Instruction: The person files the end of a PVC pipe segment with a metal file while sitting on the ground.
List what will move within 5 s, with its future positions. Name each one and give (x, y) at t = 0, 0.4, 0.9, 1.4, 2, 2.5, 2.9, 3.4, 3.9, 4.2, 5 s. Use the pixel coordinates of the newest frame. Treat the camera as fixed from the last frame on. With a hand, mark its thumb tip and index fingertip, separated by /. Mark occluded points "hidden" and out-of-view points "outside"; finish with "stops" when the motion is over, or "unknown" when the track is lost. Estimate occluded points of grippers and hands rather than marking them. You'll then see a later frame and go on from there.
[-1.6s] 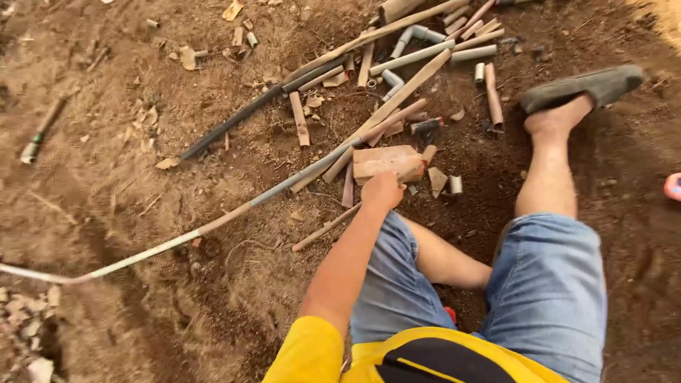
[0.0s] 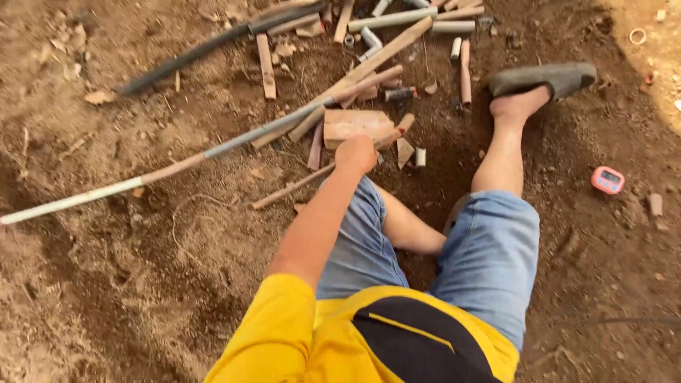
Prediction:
thin brownish PVC pipe segment: (327, 169) (328, 168) (323, 165) (318, 170) (322, 167) (317, 167) (320, 164) (321, 162) (315, 165) (318, 169) (309, 176)
metal file with black handle: hidden hidden (639, 213) (387, 136) (392, 153) (376, 141) (377, 143) (383, 148) (384, 159) (367, 125) (373, 146)
left hand: (371, 152)/(363, 154) (375, 151)/(366, 149) (372, 145)/(362, 146) (372, 144)/(361, 143) (372, 143)/(365, 141) (367, 145)/(356, 144) stops
right hand: (545, 86)/(533, 74) (552, 88)/(530, 76) (517, 196)/(500, 178) (413, 191)/(412, 169) (418, 219)/(409, 185) (397, 199)/(390, 164) (391, 195)/(389, 161) (410, 215)/(402, 179) (417, 229)/(405, 192) (396, 188)/(386, 152) (407, 217)/(396, 181)

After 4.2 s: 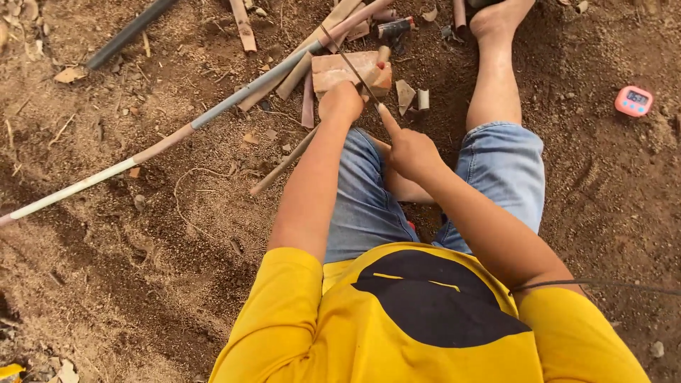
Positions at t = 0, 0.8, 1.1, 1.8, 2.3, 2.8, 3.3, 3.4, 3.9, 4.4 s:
metal file with black handle: (359, 77) (368, 100) (374, 95) (357, 79) (373, 100) (382, 113) (375, 101) (382, 108) (367, 93) (356, 75)
right hand: (398, 144)/(383, 105) (412, 174)/(398, 136) (415, 158)/(398, 123) (401, 147)/(384, 110) (415, 167)/(399, 131) (419, 186)/(412, 151) (407, 174)/(403, 132) (416, 191)/(414, 148) (396, 162)/(386, 120) (392, 143)/(383, 107)

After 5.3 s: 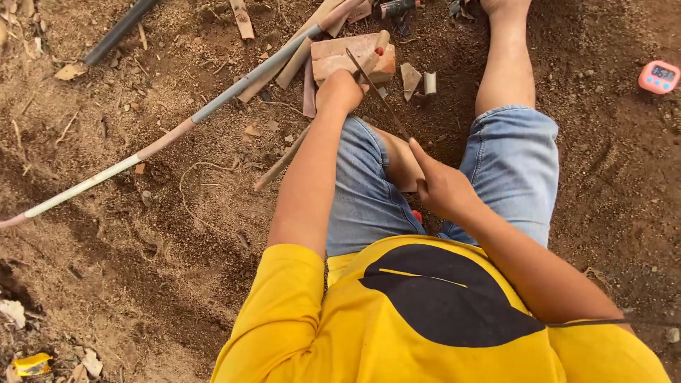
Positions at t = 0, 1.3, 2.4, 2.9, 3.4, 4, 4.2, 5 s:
thin brownish PVC pipe segment: (305, 133) (308, 133) (312, 134) (316, 123) (311, 132) (302, 135) (310, 130) (313, 134)
metal file with black handle: (383, 100) (376, 92) (359, 66) (377, 86) (388, 103) (385, 101) (371, 78) (368, 76)
right hand: (422, 182)/(415, 138) (416, 173)/(407, 130) (403, 143)/(390, 103) (413, 151)/(400, 111) (428, 182)/(420, 142) (430, 170)/(419, 133) (418, 147)/(405, 112) (404, 139)/(399, 115)

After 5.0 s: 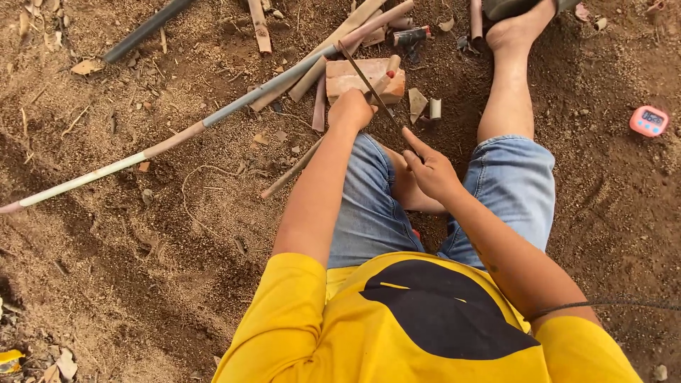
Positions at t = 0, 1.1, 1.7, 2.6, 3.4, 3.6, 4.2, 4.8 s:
metal file with black handle: (375, 93) (386, 107) (391, 116) (387, 101) (387, 103) (391, 110) stops
right hand: (407, 154)/(403, 131) (425, 164)/(413, 158) (433, 174)/(421, 175) (430, 169)/(421, 138) (417, 174)/(410, 136) (431, 192)/(423, 155) stops

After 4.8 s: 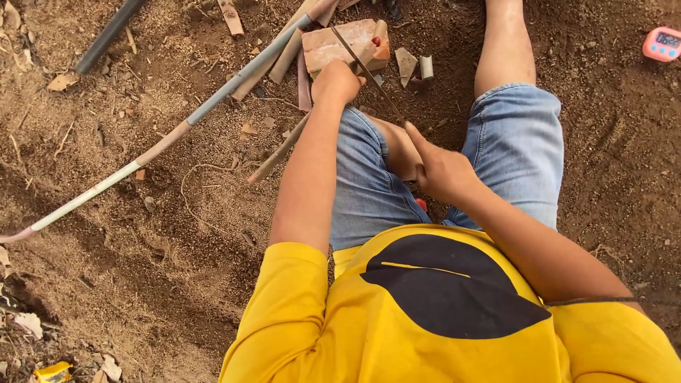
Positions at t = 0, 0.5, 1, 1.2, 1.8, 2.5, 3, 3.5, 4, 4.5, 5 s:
metal file with black handle: (372, 80) (353, 55) (369, 72) (355, 56) (349, 52) (367, 71) (387, 94) (361, 66) (362, 66) (389, 92) (374, 82)
right hand: (422, 167)/(413, 123) (402, 139)/(392, 95) (415, 149)/(402, 106) (409, 142)/(396, 97) (404, 138)/(391, 93) (414, 151)/(400, 107) (437, 178)/(428, 136) (413, 149)/(401, 105) (423, 143)/(402, 102) (445, 178)/(432, 136) (429, 168)/(418, 125)

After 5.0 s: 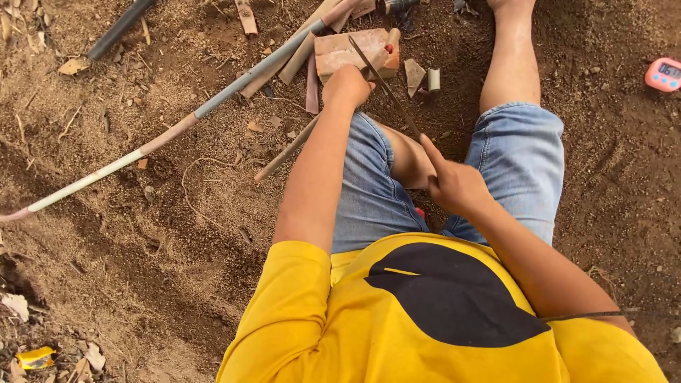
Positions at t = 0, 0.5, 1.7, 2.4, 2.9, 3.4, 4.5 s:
metal file with black handle: (387, 89) (372, 69) (390, 82) (384, 64) hidden hidden (386, 75)
right hand: (435, 178)/(427, 135) (418, 151)/(407, 108) (436, 168)/(430, 126) (430, 157)/(415, 157) unknown

